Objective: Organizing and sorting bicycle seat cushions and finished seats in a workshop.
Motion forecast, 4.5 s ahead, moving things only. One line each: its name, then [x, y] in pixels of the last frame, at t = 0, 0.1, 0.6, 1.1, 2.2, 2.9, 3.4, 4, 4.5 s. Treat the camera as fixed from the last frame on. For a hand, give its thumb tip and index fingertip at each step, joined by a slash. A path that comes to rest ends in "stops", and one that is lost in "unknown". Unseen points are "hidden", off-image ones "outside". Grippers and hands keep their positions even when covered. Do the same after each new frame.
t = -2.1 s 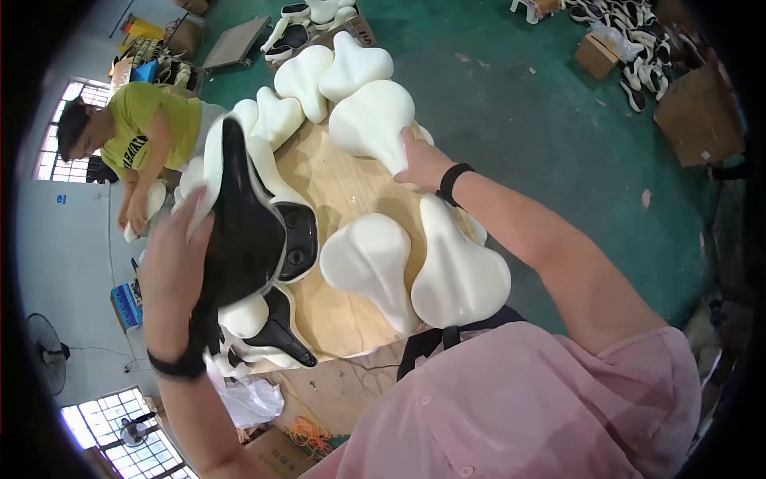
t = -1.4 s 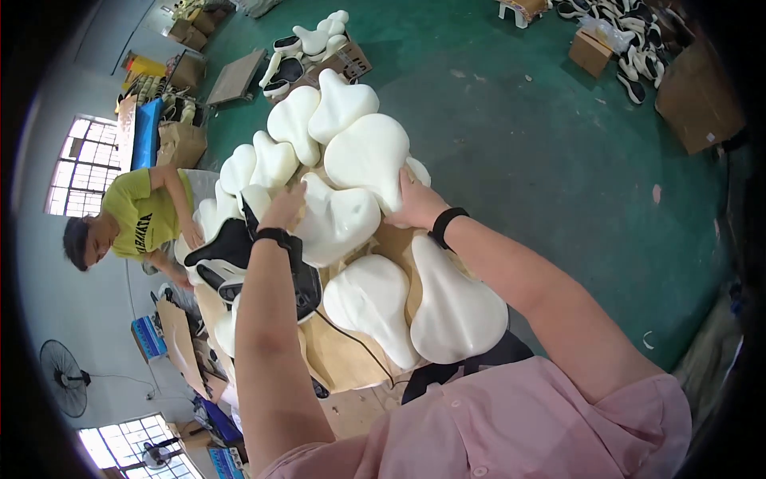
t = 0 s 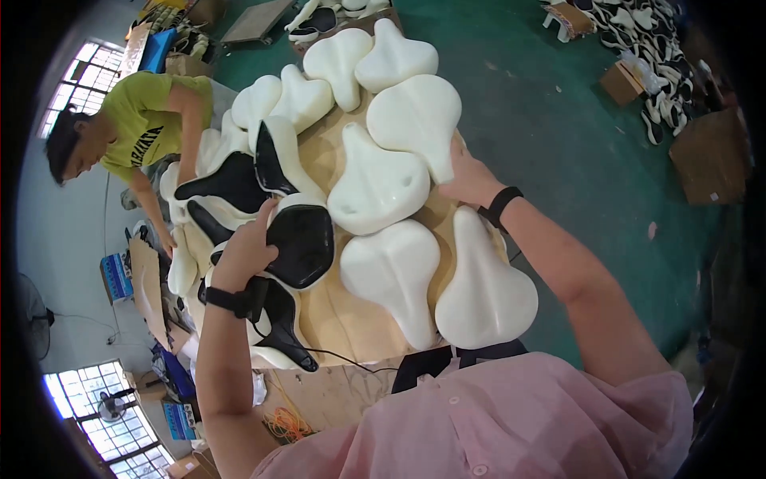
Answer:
white foam saddle with two dimples: [377, 186] [377, 186] [377, 186] [377, 186] [377, 186] [377, 186] [369, 184] [372, 182] [348, 170]
wide foam saddle with black base: [293, 242] [294, 242] [208, 195] [210, 304] hidden hidden hidden hidden hidden
white foam saddle with black base: [283, 159] [283, 159] [283, 159] [283, 159] [259, 182] [306, 165] [299, 167] stops
left hand: [270, 250]/[273, 204] [266, 240]/[269, 203] [172, 212]/[167, 180] [275, 193]/[273, 179] [268, 226]/[243, 206] [328, 213]/[314, 184] [355, 231]/[347, 192] [363, 227]/[355, 172] [339, 222]/[334, 178]

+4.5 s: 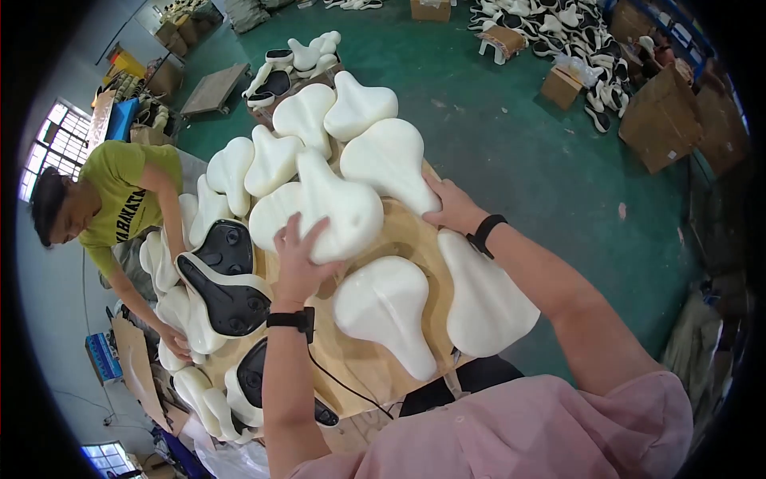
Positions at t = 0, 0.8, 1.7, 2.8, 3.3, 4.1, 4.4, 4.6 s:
long-nosed white foam saddle: [486, 302] [486, 302] [493, 309] [479, 302] [475, 300] [471, 333] stops
white foam saddle with black base: [257, 376] [257, 376] [257, 376] [350, 419] [377, 366] [359, 365] stops
wide white foam saddle: hidden hidden [257, 399] [257, 399] [257, 399] [255, 396] [257, 402] [266, 356]
left hand: [334, 267]/[323, 223] [348, 264]/[345, 228] [387, 354]/[346, 331] [300, 425]/[333, 406] [363, 335]/[320, 305] [243, 435]/[215, 425] [223, 420]/[200, 406] [208, 423]/[196, 412]
right hand: [425, 220]/[424, 177] [416, 219]/[420, 177] [473, 264]/[484, 247] [497, 298]/[501, 261] [495, 298]/[499, 262] [303, 416]/[286, 386] [298, 420]/[290, 389] [309, 395]/[297, 355]

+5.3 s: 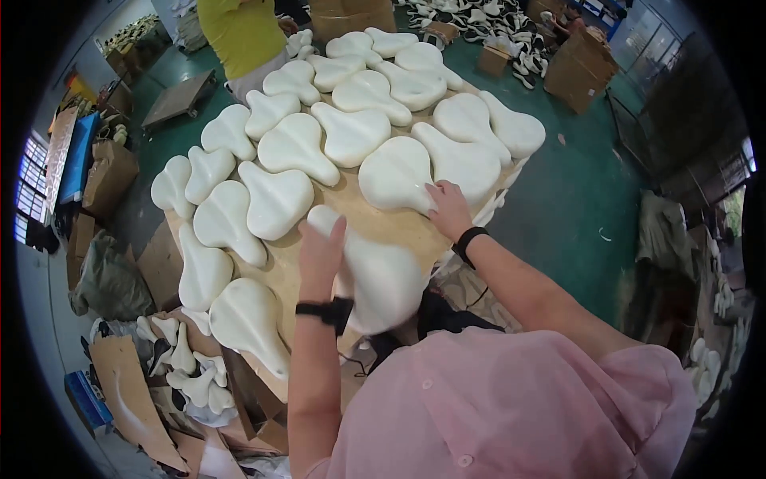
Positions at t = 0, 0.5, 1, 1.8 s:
white foam saddle with black base: [373, 273] [389, 239] [383, 239] [382, 237]
left hand: [338, 225]/[307, 222] [367, 238]/[339, 218] [283, 348]/[235, 350] [281, 348]/[238, 350]
right hand: [429, 212]/[426, 187] [428, 264]/[424, 241] [421, 250]/[409, 233] [436, 249]/[427, 234]

